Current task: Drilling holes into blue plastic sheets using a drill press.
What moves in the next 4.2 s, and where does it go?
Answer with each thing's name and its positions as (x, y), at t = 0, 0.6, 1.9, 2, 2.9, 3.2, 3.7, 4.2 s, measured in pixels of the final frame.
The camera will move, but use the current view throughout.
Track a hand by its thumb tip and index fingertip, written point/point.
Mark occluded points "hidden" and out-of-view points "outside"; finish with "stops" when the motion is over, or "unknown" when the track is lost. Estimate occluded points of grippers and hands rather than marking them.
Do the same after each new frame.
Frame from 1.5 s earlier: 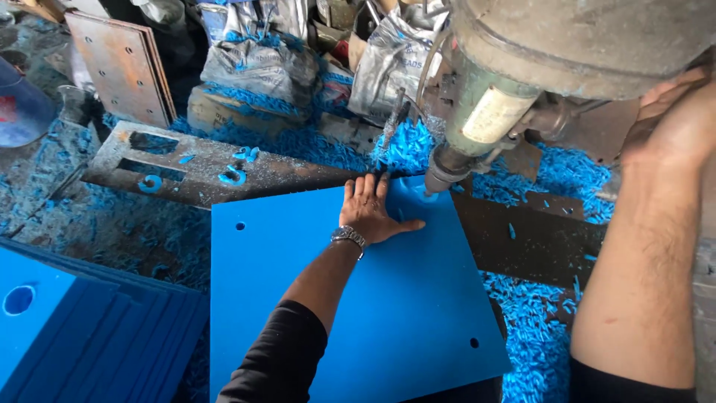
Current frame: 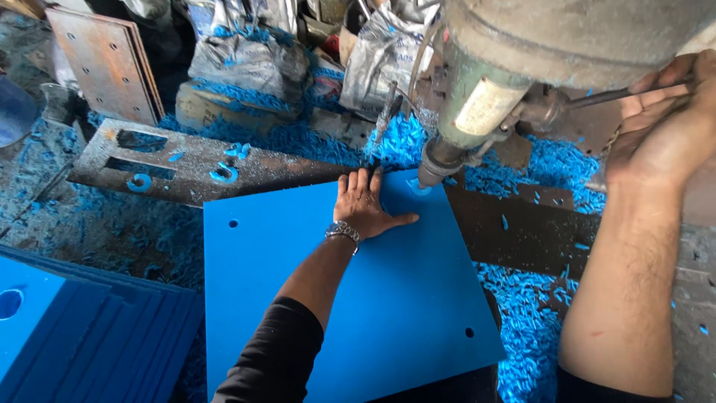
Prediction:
right hand: outside/(679, 84) (701, 91)/(670, 98) (711, 103)/(671, 118) (711, 108)/(669, 123) (696, 119)/(661, 135) (696, 128)/(657, 142) (691, 134)/(654, 148) (680, 150)/(643, 161)

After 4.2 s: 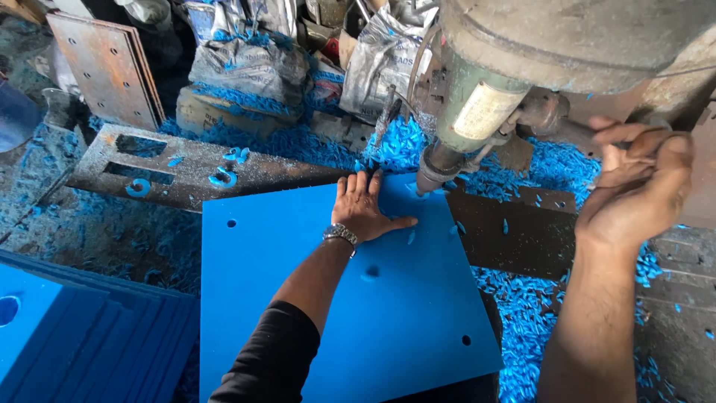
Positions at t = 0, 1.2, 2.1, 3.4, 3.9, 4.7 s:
right hand: (676, 147)/(640, 159) (670, 169)/(629, 168) (646, 179)/(630, 179) (650, 193)/(617, 190) (661, 198)/(620, 194) (529, 194)/(511, 220)

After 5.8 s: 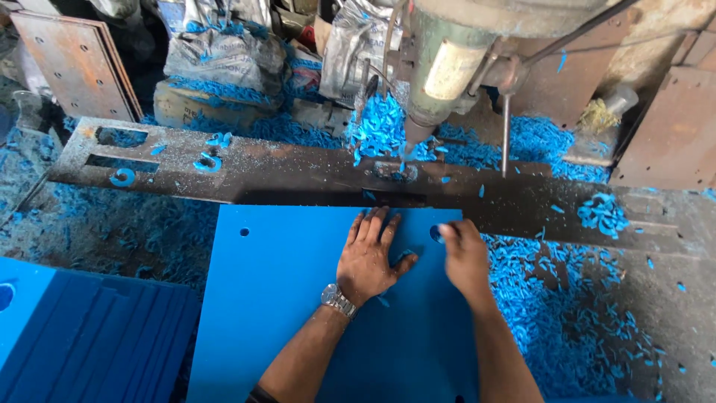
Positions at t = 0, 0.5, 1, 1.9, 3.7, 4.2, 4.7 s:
blue plastic sheet with corner holes: (338, 313) (339, 310) (329, 309) (273, 243) (352, 274) (361, 282) (363, 279)
left hand: (414, 254)/(397, 214) (542, 381)/(539, 344) (300, 385)/(290, 361) (190, 293)/(196, 292) (280, 248)/(239, 219) (384, 195)/(349, 158) (387, 196)/(354, 158)
right hand: (444, 226)/(448, 233) (563, 280)/(566, 279) (452, 330)/(465, 326) (393, 304)/(396, 247) unknown

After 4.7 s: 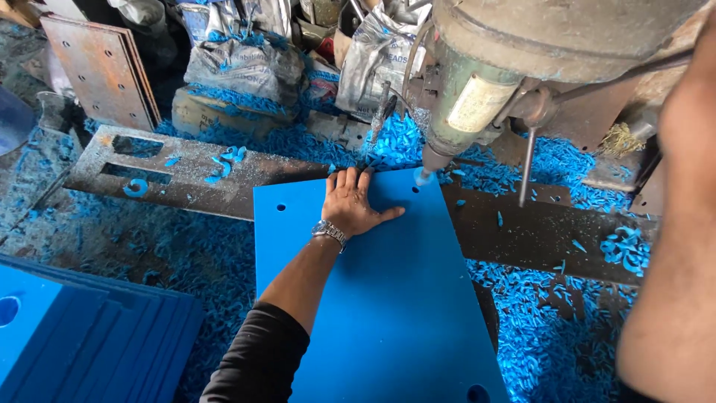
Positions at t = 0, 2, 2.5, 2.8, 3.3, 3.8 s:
left hand: (401, 213)/(369, 172) (404, 228)/(370, 175) stops

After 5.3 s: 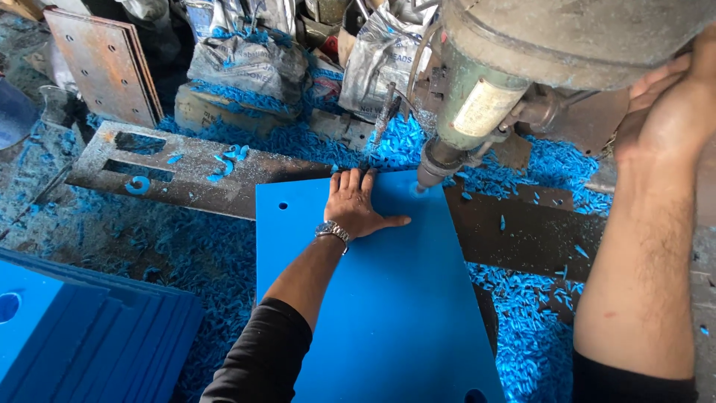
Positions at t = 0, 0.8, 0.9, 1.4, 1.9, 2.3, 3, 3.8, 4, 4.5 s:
blue plastic sheet with corner holes: (373, 299) (370, 301) (369, 301) (369, 300) (368, 299) (368, 301) (360, 292) stops
right hand: outside/(676, 69) outside/(665, 47) outside/(675, 61) (712, 58)/(671, 78) (712, 59)/(671, 80) (714, 65)/(672, 89) (696, 75)/(660, 98) (688, 82)/(653, 95) (693, 82)/(649, 102) (686, 89)/(652, 108)

